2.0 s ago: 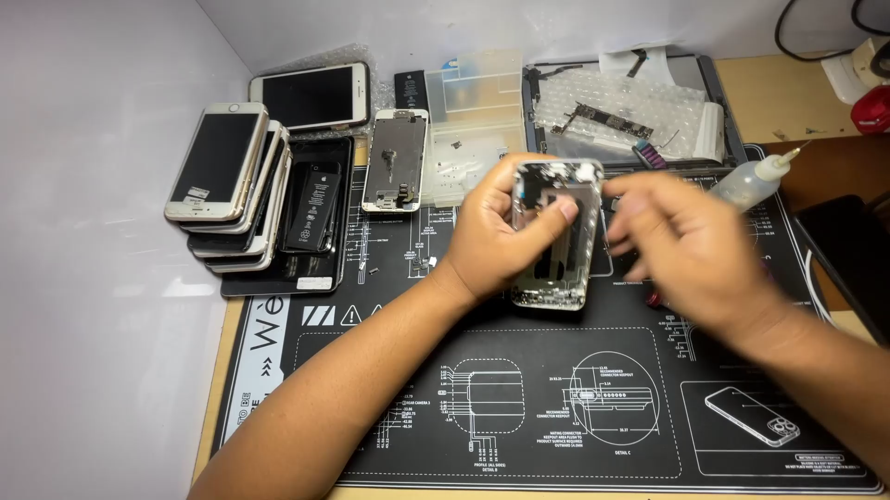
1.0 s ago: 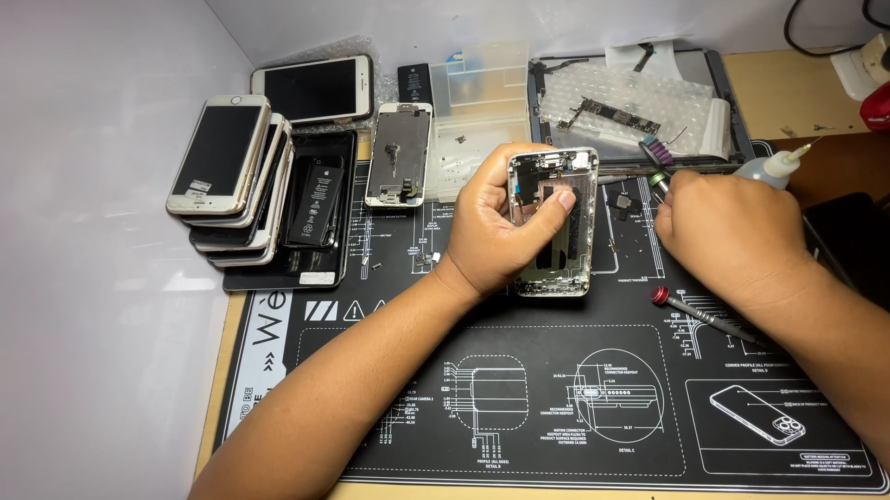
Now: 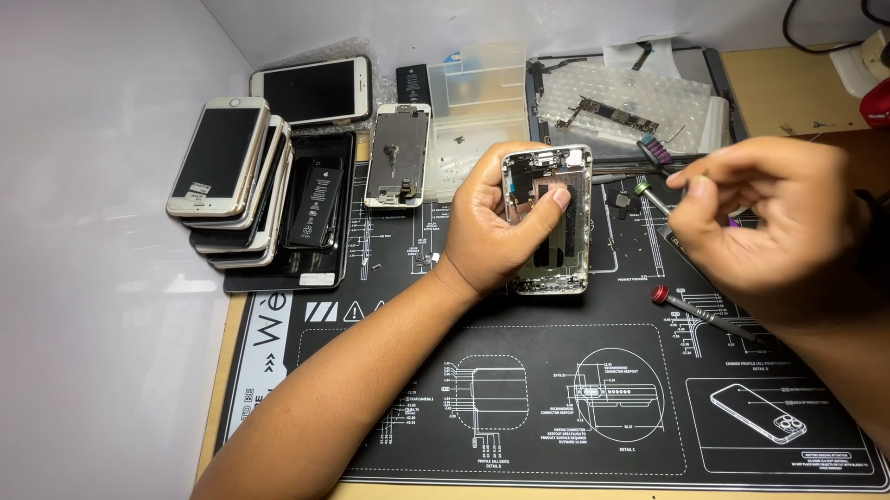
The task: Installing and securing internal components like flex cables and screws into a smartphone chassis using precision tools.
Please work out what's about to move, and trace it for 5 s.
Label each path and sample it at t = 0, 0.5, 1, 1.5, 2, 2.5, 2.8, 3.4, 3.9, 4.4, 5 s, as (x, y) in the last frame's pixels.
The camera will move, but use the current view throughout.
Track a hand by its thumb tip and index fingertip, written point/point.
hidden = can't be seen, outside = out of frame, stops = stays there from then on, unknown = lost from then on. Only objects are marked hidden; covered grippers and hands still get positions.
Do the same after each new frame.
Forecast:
open silver phone chassis: (549, 221) (520, 195) (528, 200) (559, 230) (576, 246) (575, 248) (576, 250) stops
black tweezers: (684, 208) (599, 326) (604, 341) (782, 253) (775, 216) (738, 229) (743, 218) (746, 220) (751, 229) (720, 230) (750, 177)
black flex cable assembly with white port: (544, 165) (495, 145) (508, 144) (559, 177) (585, 195) (583, 197) (585, 200) (585, 204) (583, 197) (584, 201) (590, 207)
left hand: (560, 192)/(550, 163) (524, 168)/(499, 134) (533, 171)/(508, 131) (574, 203)/(563, 156) (589, 222)/(588, 164) (589, 224)/(590, 174) (593, 224)/(591, 179) (596, 225)/(594, 184) (596, 221)/(592, 177) (595, 226)/(591, 182) (598, 229)/(599, 186)
right hand: (693, 185)/(686, 197) (606, 328)/(604, 322) (623, 326)/(608, 313) (681, 217)/(749, 217) (685, 190)/(711, 187) (655, 208)/(679, 196) (655, 204)/(678, 189) (658, 207)/(685, 190) (661, 215)/(690, 197) (638, 219)/(654, 192) (650, 195)/(658, 182)

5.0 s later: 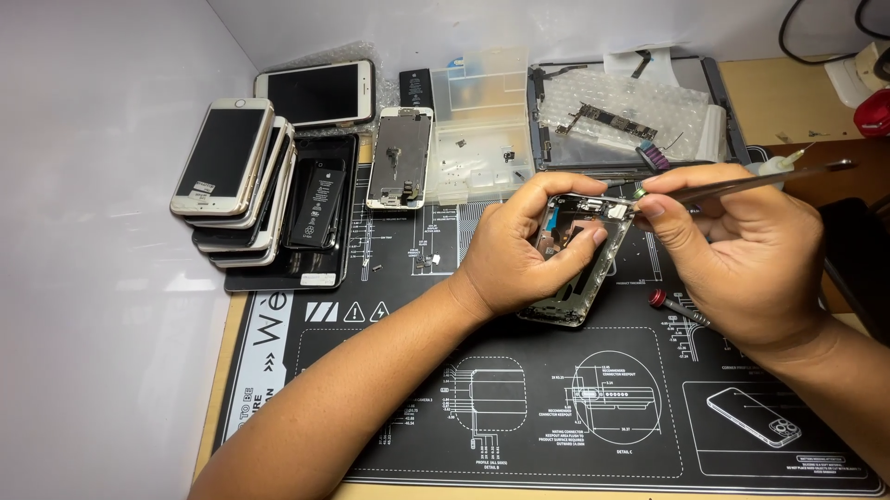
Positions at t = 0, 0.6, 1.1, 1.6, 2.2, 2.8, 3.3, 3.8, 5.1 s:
open silver phone chassis: (576, 260) (573, 260) (574, 263) (574, 261) (573, 256) (570, 249) (582, 232) (576, 239) (626, 457)
black tweezers: (744, 183) (735, 187) (744, 158) (730, 160) (776, 158) (677, 187) (693, 174) (680, 180) (564, 394)
black flex cable assembly with white port: (588, 211) (586, 210) (588, 211) (586, 212) (580, 205) (572, 197) (588, 176) (588, 181) (638, 198)
left hand: (596, 233)/(597, 191) (595, 233)/(595, 193) (598, 232)/(598, 192) (599, 229)/(598, 193) (594, 219)/(592, 182) (593, 209)/(560, 164) (539, 204)/(558, 161) (550, 187)/(564, 166) (588, 196)/(589, 190)
right hand: (646, 200)/(655, 187) (640, 208)/(642, 194) (643, 198)/(648, 182) (639, 197)/(641, 186) (752, 164)/(717, 187) (600, 241)/(656, 231) (613, 225)/(668, 215) (605, 227)/(656, 220) (601, 418)/(619, 390)

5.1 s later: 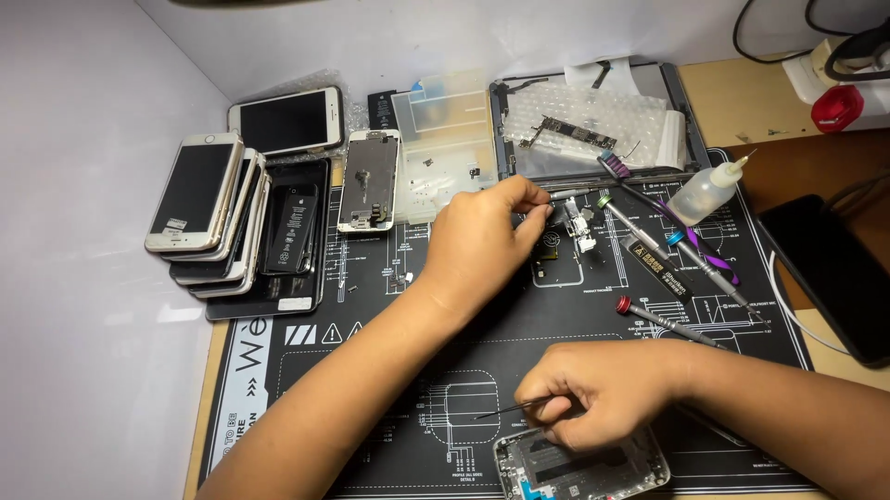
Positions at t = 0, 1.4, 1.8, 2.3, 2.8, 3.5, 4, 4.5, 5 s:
open silver phone chassis: (581, 465) (450, 280) (436, 271) (452, 277) (526, 261) (523, 361) (533, 337) (546, 274) (560, 265)
black tweezers: (521, 407) (633, 193) (643, 229) (642, 236) (645, 241) (650, 248) (650, 248) hidden hidden
black flex cable assembly with white port: (577, 222) (577, 222) (577, 222) (577, 222) (585, 217) (593, 211) (606, 154) (545, 201) (589, 226)
left hand: (541, 211)/(543, 205) (467, 252)/(419, 250) (443, 246)/(394, 241) (462, 250)/(418, 248) (513, 227)/(504, 227) (575, 205)/(561, 182) (575, 139)/(576, 138) (517, 189)/(536, 181) (562, 221)/(556, 220)
right hand: (560, 428)/(574, 400) (647, 209)/(683, 241) (716, 271)/(697, 282) (707, 264)/(690, 277) (551, 260)/(546, 243) (528, 332)/(531, 334) (554, 318)/(546, 311) (566, 278)/(592, 205) (576, 259)/(604, 202)

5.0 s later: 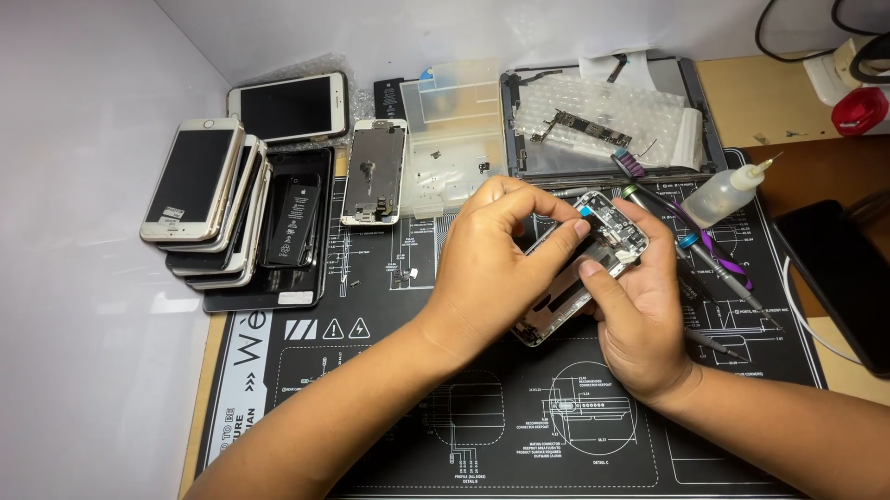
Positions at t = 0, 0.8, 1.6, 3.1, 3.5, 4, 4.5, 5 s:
open silver phone chassis: (573, 269) (572, 276) (573, 283) (575, 290) (574, 297) (577, 299) (571, 322) (572, 322)
black flex cable assembly with white port: (608, 231) (603, 231) (597, 237) (595, 241) (598, 239) (602, 241) (585, 257) (587, 256)
left hand: (580, 225)/(574, 224) (577, 229)/(568, 236) (572, 240)/(568, 243) (572, 254)/(558, 230) (570, 253)/(582, 202) (581, 266)/(589, 216) (578, 247)/(582, 251) (585, 244)/(589, 243)
right hand: (591, 264)/(622, 205) (623, 254)/(607, 209) (624, 256)/(600, 214) (617, 260)/(593, 223) (624, 256)/(617, 213) (622, 252)/(606, 215) (598, 270)/(591, 224) (608, 278)/(598, 240)

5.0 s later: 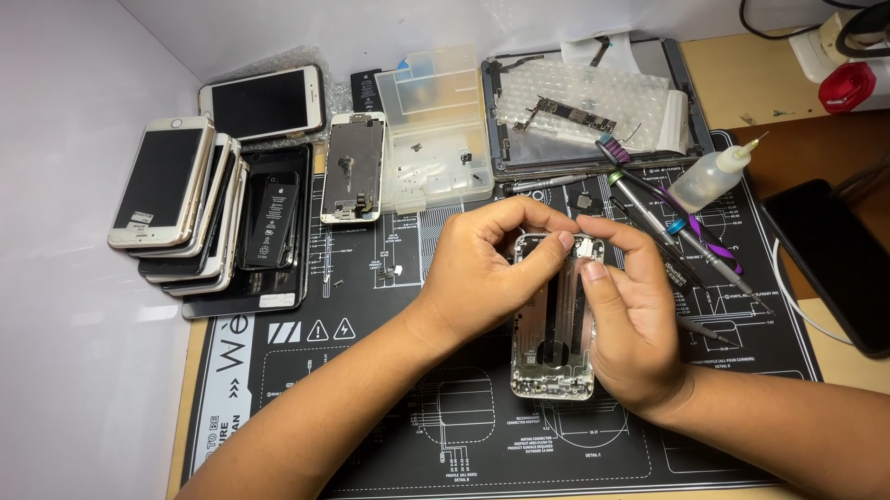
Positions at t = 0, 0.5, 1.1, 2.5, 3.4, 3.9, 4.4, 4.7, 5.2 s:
left hand: (566, 234)/(571, 234) (568, 239)/(574, 237) (569, 248)/(575, 246) (568, 246)/(576, 242) (554, 261)/(578, 236) (559, 251)/(569, 238) (562, 248)/(572, 236) (558, 247)/(572, 239) (562, 257)/(578, 230)
right hand: (592, 269)/(581, 230) (593, 268)/(589, 235) (607, 262)/(581, 256) (610, 273)/(577, 242) (597, 263)/(594, 211) (594, 266)/(590, 233) (594, 263)/(591, 235) (593, 264)/(589, 239) (596, 264)/(596, 237)

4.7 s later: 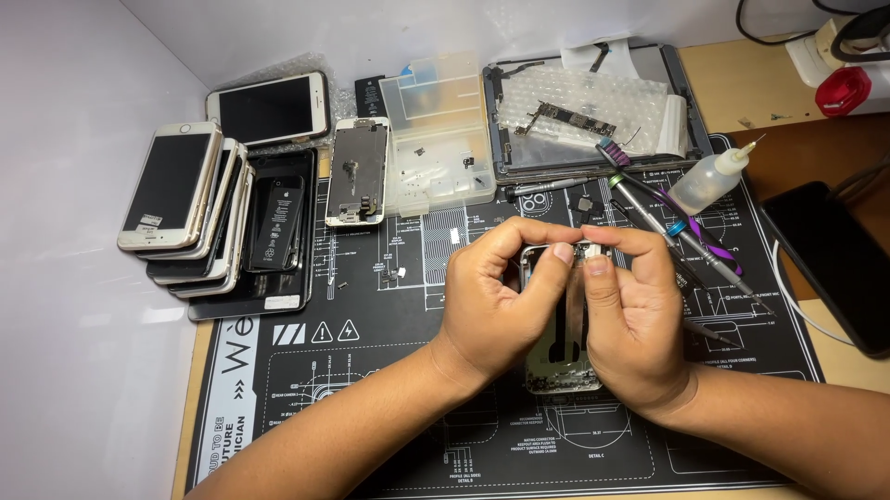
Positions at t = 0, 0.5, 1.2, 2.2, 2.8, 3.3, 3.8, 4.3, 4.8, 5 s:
open silver phone chassis: (565, 318) (567, 315) (571, 286) (581, 306) (584, 304) (585, 306) stops
black flex cable assembly with white port: (576, 253) (573, 253) (585, 237) (595, 247) (595, 254) (596, 262) (592, 256) (595, 256) (594, 252) (596, 248)
left hand: (559, 248)/(573, 240) (563, 258)/(578, 232) (567, 274)/(538, 253) (589, 290)/(555, 268) (582, 294)/(563, 239) (583, 292)/(562, 251) (586, 292)/(558, 241) (594, 300)/(560, 240) stops
right hand: (593, 266)/(589, 241) (597, 265)/(596, 239) (618, 254)/(624, 228) (608, 243)/(600, 228) (611, 247)/(605, 245) (614, 258)/(599, 257) (611, 252)/(603, 249) (622, 251)/(600, 236) (619, 246)/(600, 240) (618, 246)/(605, 246)

